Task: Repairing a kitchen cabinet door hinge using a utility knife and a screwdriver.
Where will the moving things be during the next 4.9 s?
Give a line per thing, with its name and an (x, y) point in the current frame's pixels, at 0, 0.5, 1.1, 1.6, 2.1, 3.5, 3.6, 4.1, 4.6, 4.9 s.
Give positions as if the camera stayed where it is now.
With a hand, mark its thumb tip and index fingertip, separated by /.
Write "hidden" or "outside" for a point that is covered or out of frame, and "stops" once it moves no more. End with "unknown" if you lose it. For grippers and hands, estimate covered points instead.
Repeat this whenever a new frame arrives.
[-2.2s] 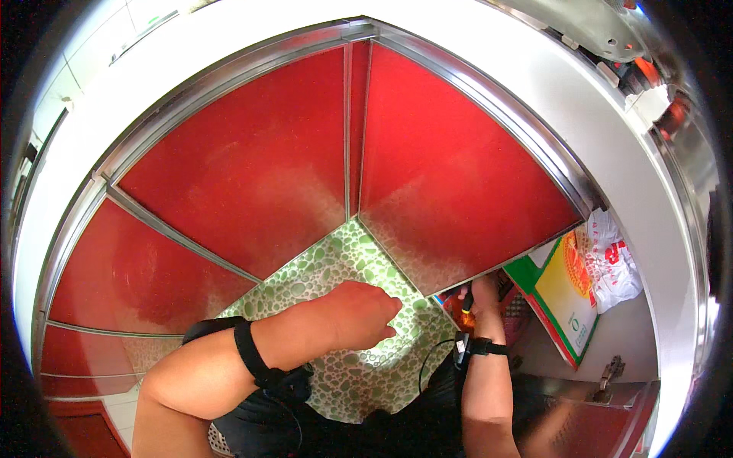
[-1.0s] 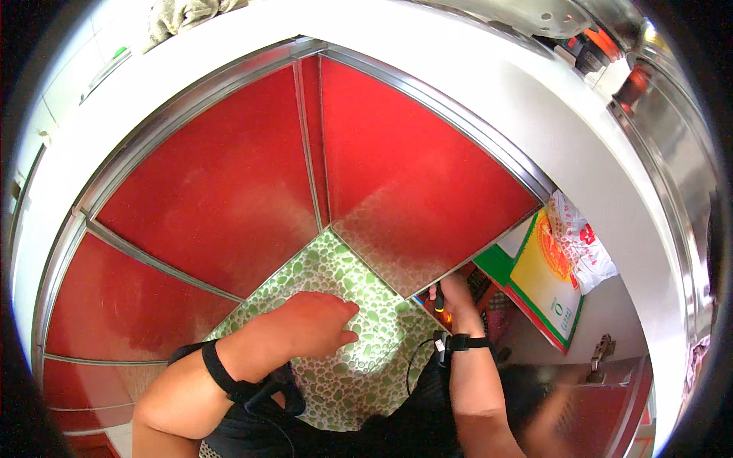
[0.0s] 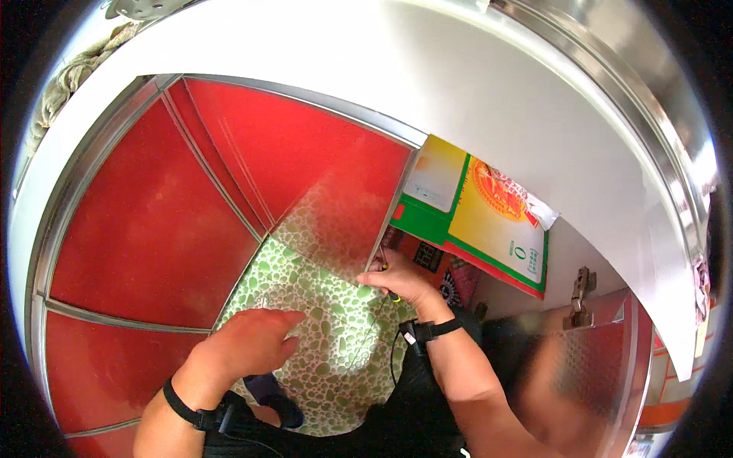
red cabinet door with metal trim: (321, 177) (325, 164) (324, 158) (330, 154) (334, 149) (333, 149) (337, 148) (342, 147) (348, 161) (347, 167)
left hand: (297, 343)/(300, 318) (308, 343)/(306, 318) (309, 344)/(308, 318) (309, 344)/(307, 317) (311, 349)/(303, 333) (308, 350)/(300, 334) (309, 348)/(301, 330) (327, 346)/(319, 321) (324, 311)/(304, 291) (343, 341)/(322, 317)
right hand: (360, 274)/(363, 273) (359, 263)/(371, 265) (361, 265)/(370, 261) (362, 259)/(370, 257) (367, 256)/(373, 252) (367, 260)/(374, 254) (368, 260)/(375, 252) (371, 259)/(379, 256) (360, 287)/(372, 280) (359, 277)/(371, 276)

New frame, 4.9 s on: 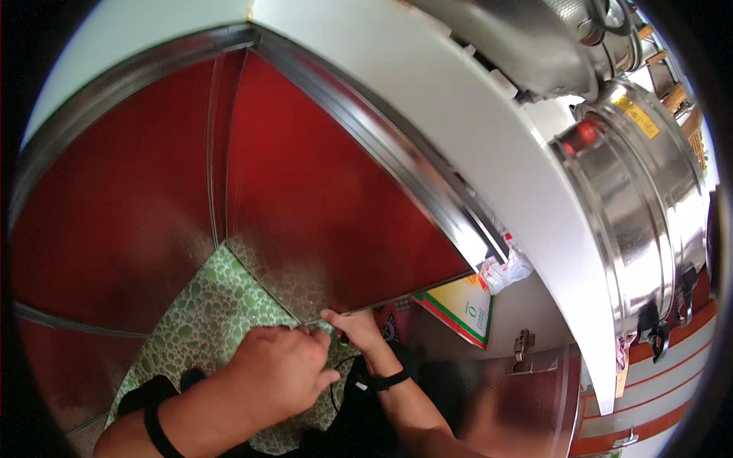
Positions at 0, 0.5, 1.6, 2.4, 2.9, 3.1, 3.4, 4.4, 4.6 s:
red cabinet door with metal trim: (332, 200) (312, 232) (302, 293) (181, 230) (161, 235) (201, 229) (178, 243) (191, 254) (211, 266)
yellow and black screwdriver: (342, 337) (338, 327) (342, 367) (262, 410) outside outside outside outside outside
left hand: (336, 377)/(311, 352) (346, 391)/(326, 377) (415, 359)/(356, 276) (172, 400)/(126, 335) (120, 422)/(86, 349) (134, 396)/(119, 368) (125, 372)/(111, 409) (118, 397)/(108, 328) (102, 365)/(103, 337)
right hand: (322, 309)/(331, 310) (328, 306)/(335, 314) (321, 333)/(318, 324) (239, 415)/(235, 408) outside outside outside outside outside

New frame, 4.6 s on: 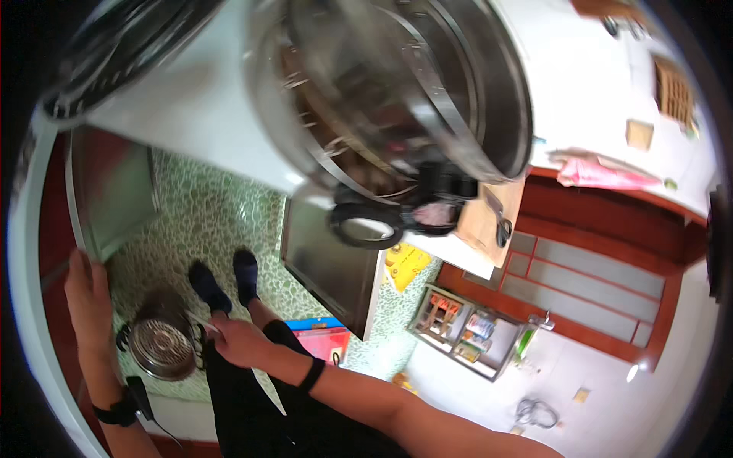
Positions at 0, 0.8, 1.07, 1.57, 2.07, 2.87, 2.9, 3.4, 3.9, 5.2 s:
red cabinet door with metal trim: (112, 189) (120, 199) (103, 195) (119, 194) (83, 205) (115, 207) stops
yellow and black screwdriver: (208, 326) (441, 204) (428, 165) (428, 213) (428, 213) (428, 213) (428, 213) (428, 213) hidden hidden
left hand: (91, 261)/(88, 249) (94, 233)/(91, 242) (93, 242)/(90, 236) (120, 246)/(122, 242) (82, 252)/(83, 251) (188, 354)/(179, 359) (200, 356)/(192, 361) (382, 345)/(372, 339) (409, 287)/(408, 278) (454, 297)/(450, 294)
right hand: (219, 338)/(211, 324) (409, 229)/(441, 190) (399, 199)/(421, 170) (397, 277)/(406, 249) (330, 368)/(324, 360) (330, 378)/(324, 372) (331, 380)/(324, 375) (324, 407)/(319, 400) (326, 389)/(323, 387) outside/(374, 457)

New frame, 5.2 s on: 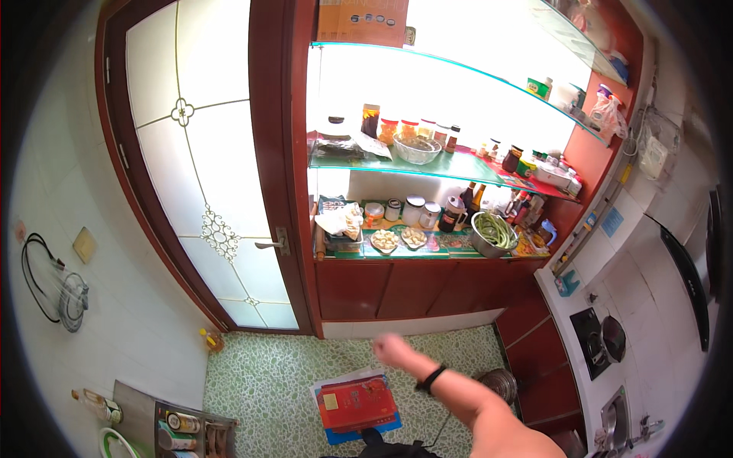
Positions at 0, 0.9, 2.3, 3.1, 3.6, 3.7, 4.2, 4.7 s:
white plastic pouch with label: (371, 144) (362, 146) (353, 394) (361, 403) (370, 402) (371, 401) (374, 410) (375, 413)
left hand: outside outside (352, 415)/(355, 411) (336, 409)/(339, 402) (340, 407)/(347, 396) (340, 405)/(346, 395) (343, 408)/(350, 396) (347, 411)/(356, 399)
right hand: (377, 349)/(376, 349) (351, 165)/(369, 150) (360, 400)/(357, 388) (383, 401)/(377, 406) (396, 396)/(388, 403) (403, 387)/(396, 397) (411, 388)/(406, 397) (413, 393)/(406, 400)

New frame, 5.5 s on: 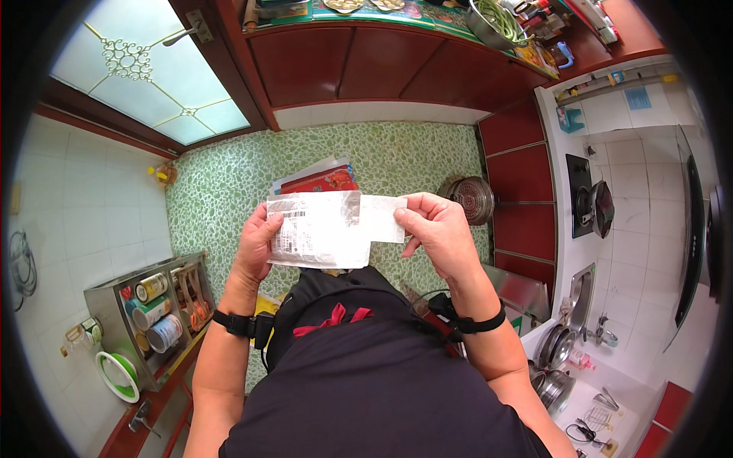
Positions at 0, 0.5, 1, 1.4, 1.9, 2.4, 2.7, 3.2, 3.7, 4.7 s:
white plastic pouch with label: (318, 230) (363, 273) (354, 262) (347, 256) (338, 252) (335, 253) (340, 258) (348, 276) (400, 259) (482, 221)
small sheet of clear adhesive bumper pads: (383, 219) (357, 235) (350, 231) (343, 225) (332, 219) (328, 217) (332, 225) (344, 244) (401, 238) (513, 253)
left hand: (280, 214)/(291, 201) (349, 239)/(359, 232) (348, 231)/(355, 220) (342, 224)/(349, 214) (332, 221)/(339, 213) (330, 222)/(336, 214) (331, 227)/(335, 218) (338, 245)/(342, 239) (396, 231)/(393, 227) (478, 201)/(477, 192)
right hand: (399, 211)/(390, 206) (372, 231)/(369, 225) (366, 227)/(367, 217) (358, 224)/(359, 216) (347, 223)/(347, 214) (343, 220)/(342, 211) (346, 219)/(345, 215) (359, 231)/(355, 234) (416, 240)/(409, 240) (520, 265)/(513, 265)

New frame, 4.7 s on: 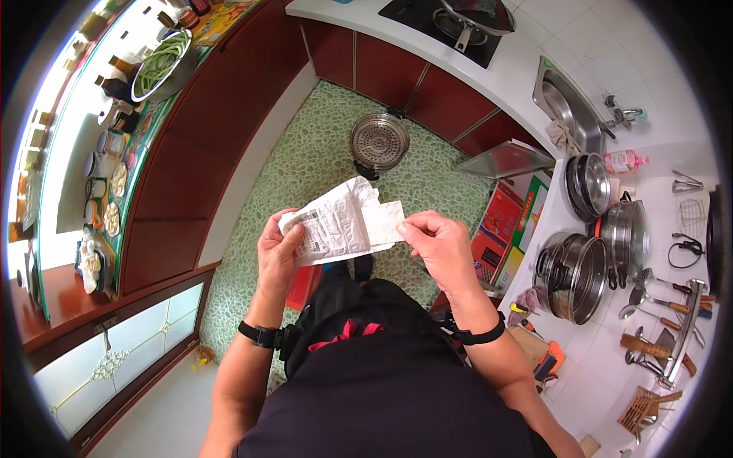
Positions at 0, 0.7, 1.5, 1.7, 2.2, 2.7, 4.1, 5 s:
white plastic pouch with label: (330, 226) (342, 218) (351, 216) (356, 215) (360, 215) (301, 220) (43, 268) hidden
small sheet of clear adhesive bumper pads: (384, 222) (385, 212) (380, 207) hidden hidden hidden hidden hidden
left hand: (300, 225)/(298, 210) (311, 214)/(310, 205) (310, 214)/(323, 204) (312, 214)/(324, 204) (329, 211)/(340, 200) (304, 215)/(318, 207) (54, 300)/(57, 313) (282, 165)/(281, 163)
right hand: (403, 227)/(402, 229) (399, 224)/(403, 220) (384, 229)/(386, 223) (373, 235)/(375, 230) (384, 227)/(386, 223) (365, 209)/(369, 209) (294, 137)/(295, 138) (398, 236)/(400, 236)

